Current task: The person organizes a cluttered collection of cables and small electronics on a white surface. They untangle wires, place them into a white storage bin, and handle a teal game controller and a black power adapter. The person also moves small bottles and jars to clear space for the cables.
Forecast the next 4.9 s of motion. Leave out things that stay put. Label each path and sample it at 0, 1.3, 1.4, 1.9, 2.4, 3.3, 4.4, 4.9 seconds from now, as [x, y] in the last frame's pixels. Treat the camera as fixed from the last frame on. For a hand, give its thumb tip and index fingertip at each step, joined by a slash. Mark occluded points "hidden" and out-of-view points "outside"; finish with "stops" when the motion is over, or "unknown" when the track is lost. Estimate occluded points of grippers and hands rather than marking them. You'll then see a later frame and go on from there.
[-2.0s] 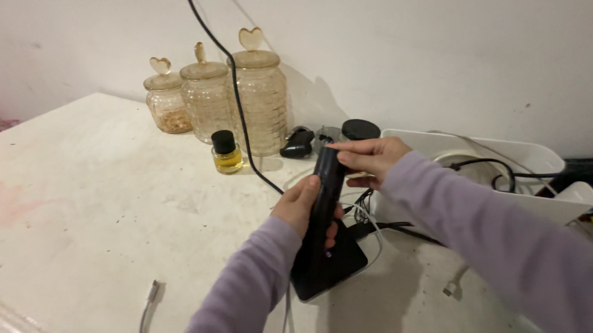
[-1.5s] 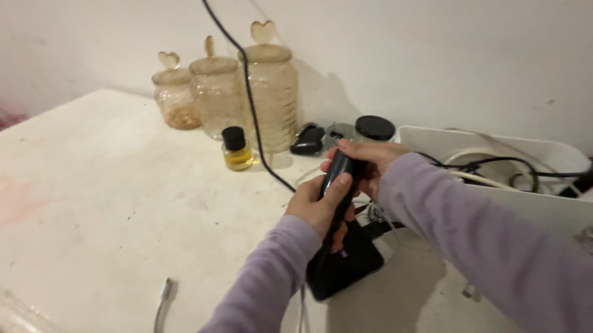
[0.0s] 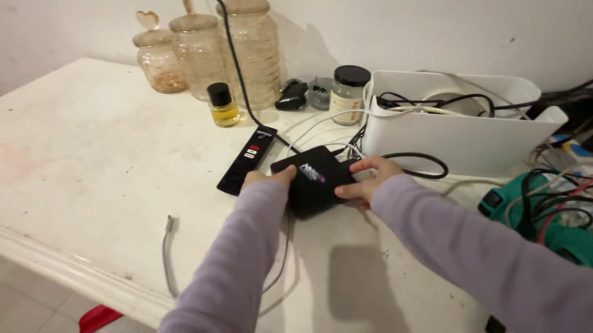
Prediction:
black TV box: [313, 179] [294, 150] [294, 150] [298, 149] [303, 149] [282, 143] [296, 137] [329, 137]
white charging cable: [285, 250] [285, 250] [285, 250] [330, 192] [329, 70] [230, 202] [277, 22] outside
left hand: [293, 169]/[261, 182] [269, 125]/[266, 134] [270, 124]/[267, 132] [284, 127]/[273, 131] [293, 20]/[284, 23] [184, 96]/[188, 67] [253, 68]/[256, 78] [289, 25]/[286, 59]
right hand: [339, 193]/[351, 173] [352, 132]/[345, 119] [354, 136]/[350, 121] [415, 125]/[414, 106] [424, 106]/[419, 99] [287, 178]/[294, 127] [305, 179]/[308, 129] [342, 136]/[344, 128]

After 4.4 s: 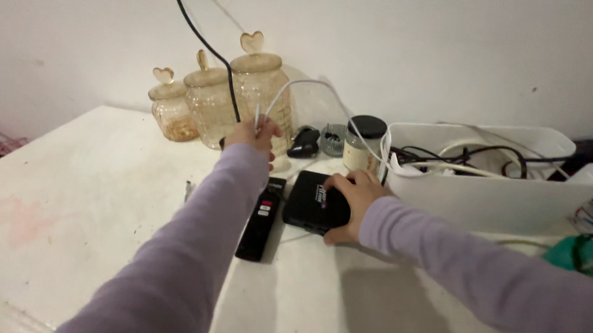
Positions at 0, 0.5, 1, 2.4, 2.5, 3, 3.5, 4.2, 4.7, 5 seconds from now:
black TV box: [318, 201] [353, 204] stops
white charging cable: [296, 82] [335, 55] [373, 41] [353, 104] [347, 98] [342, 118] [357, 108] [349, 119] stops
coiled black cable: [417, 155] [417, 155] [417, 155] [417, 155] [417, 155] [403, 155] [458, 86] outside [581, 80] outside
left hand: [272, 127]/[275, 136] [309, 87]/[305, 117] [343, 58]/[344, 71] [322, 104]/[311, 102] [310, 123]/[291, 93] [359, 131]/[372, 106] [369, 140]/[374, 139] [489, 139]/[485, 136] [493, 149]/[475, 132] [524, 167]/[507, 161]
right hand: [326, 242]/[328, 187] [365, 197]/[366, 187] [464, 190]/[458, 184] [473, 167]/[471, 165] [473, 151]/[472, 147] [399, 170]/[408, 162] [459, 95]/[450, 101] [584, 47]/[570, 49] [582, 94]/[574, 100] outside

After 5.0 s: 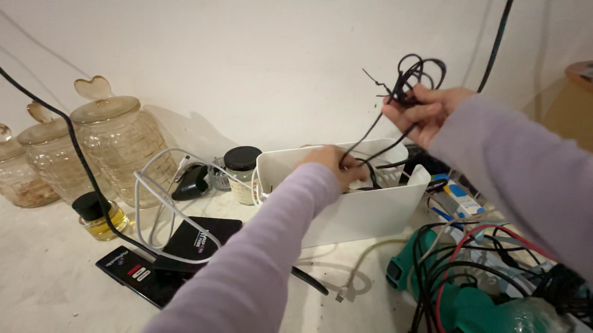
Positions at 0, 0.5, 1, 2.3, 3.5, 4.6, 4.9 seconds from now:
black TV box: [202, 242] [202, 242] [202, 242] [177, 241] [209, 233] [203, 230] [203, 232]
coiled black cable: [411, 81] [398, 118] [354, 113] [312, 145] [309, 189] [305, 180] [305, 187]
left hand: [365, 177]/[356, 173] [375, 108]/[375, 105] [310, 113]/[300, 103] [178, 216]/[165, 219] [203, 210]/[184, 205] [192, 206]/[183, 193] [192, 207]/[182, 193]
right hand: [420, 84]/[414, 93] [395, 145]/[386, 128] [332, 138]/[333, 146] [324, 151]/[345, 150] [281, 185]/[278, 192] [292, 168]/[303, 161] [283, 182]/[297, 181]

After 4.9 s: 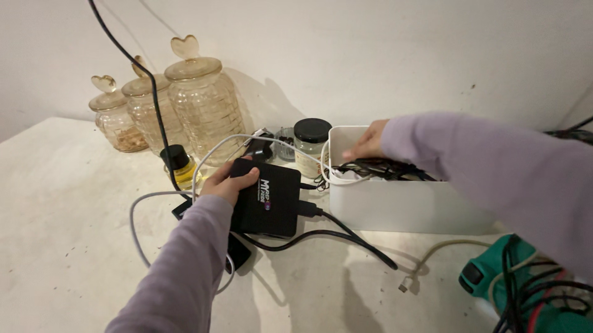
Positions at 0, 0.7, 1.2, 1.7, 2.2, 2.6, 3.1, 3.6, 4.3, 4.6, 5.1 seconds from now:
black TV box: [265, 197] [270, 187] [272, 194] [266, 196] [275, 191] [272, 200] [255, 212] [243, 206] stops
coiled black cable: [385, 168] [405, 157] [447, 162] stops
thin black folded power cord: [322, 180] [333, 167] [328, 181] [325, 189] [331, 183] [336, 178] [335, 187] [332, 181] [327, 174] [303, 172] [291, 132]
left hand: [256, 171]/[248, 156] [261, 159]/[258, 152] [263, 167]/[254, 164] [252, 169]/[255, 164] [260, 162]/[248, 164] [263, 171]/[250, 170] [250, 188]/[222, 188] [337, 190]/[333, 175] [317, 180]/[318, 167] [290, 181]/[287, 175] [280, 143]/[283, 142]
right hand: [350, 159]/[364, 161] [377, 145]/[379, 148] [365, 157]/[361, 156] [337, 158]/[341, 164] [351, 155]/[366, 152] [364, 159]/[362, 149] [407, 168]/[395, 157] [411, 160]/[402, 156] [406, 158]/[405, 151] [387, 140]/[386, 139] [341, 151]/[347, 121]

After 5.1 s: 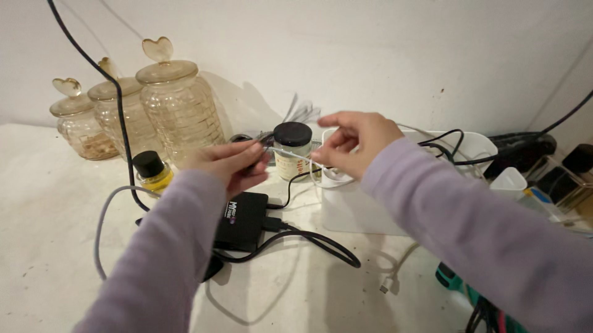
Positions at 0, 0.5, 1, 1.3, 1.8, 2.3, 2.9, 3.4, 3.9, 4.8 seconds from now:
thin black folded power cord: [269, 139] [326, 142] [344, 126] [367, 126] [357, 158] [369, 157] [371, 163] [371, 163] [371, 163] hidden
long beige-gray cable: [412, 129] [412, 129] [412, 129] [412, 129] [412, 129] [412, 129] [403, 127] [397, 127] [400, 60] [510, 80]
left hand: [258, 149]/[262, 148] [314, 149]/[321, 146] [336, 130]/[340, 131] [358, 128]/[358, 123] [342, 139]/[343, 136] [365, 158]/[363, 148] [366, 147]/[368, 138] [349, 121]/[353, 107] [344, 52]/[331, 71] [459, 172]/[456, 126]
right hand: [319, 158]/[325, 127] [356, 106]/[340, 132] [387, 106]/[384, 109] [404, 113]/[403, 112] [386, 143]/[389, 136] [432, 167]/[434, 147] [425, 153]/[435, 133] [411, 101]/[411, 103] [479, 83]/[476, 87] [469, 155]/[465, 154]

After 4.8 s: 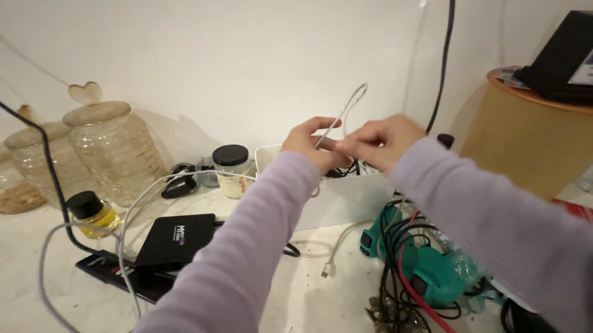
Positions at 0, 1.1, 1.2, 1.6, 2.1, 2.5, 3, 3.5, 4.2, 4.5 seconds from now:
long beige-gray cable: [357, 93] [300, 132] [323, 145] [345, 121] [357, 133] [359, 170] [428, 104] [272, 32] [152, 285] [108, 272]
left hand: [345, 159]/[339, 128] [256, 98]/[265, 124] [317, 102]/[309, 133] [320, 104]/[320, 124] [303, 133]/[302, 124] [435, 157]/[422, 152] [413, 94]/[411, 101] [233, 39]/[250, 51] outside outside
right hand: [344, 145]/[345, 146] [355, 115]/[349, 119] [346, 137]/[339, 141] [385, 159]/[388, 160] [425, 151]/[427, 150] [440, 163]/[440, 153] [443, 199]/[470, 156] [380, 165]/[387, 135] [262, 214]/[265, 203] [258, 136]/[252, 140]

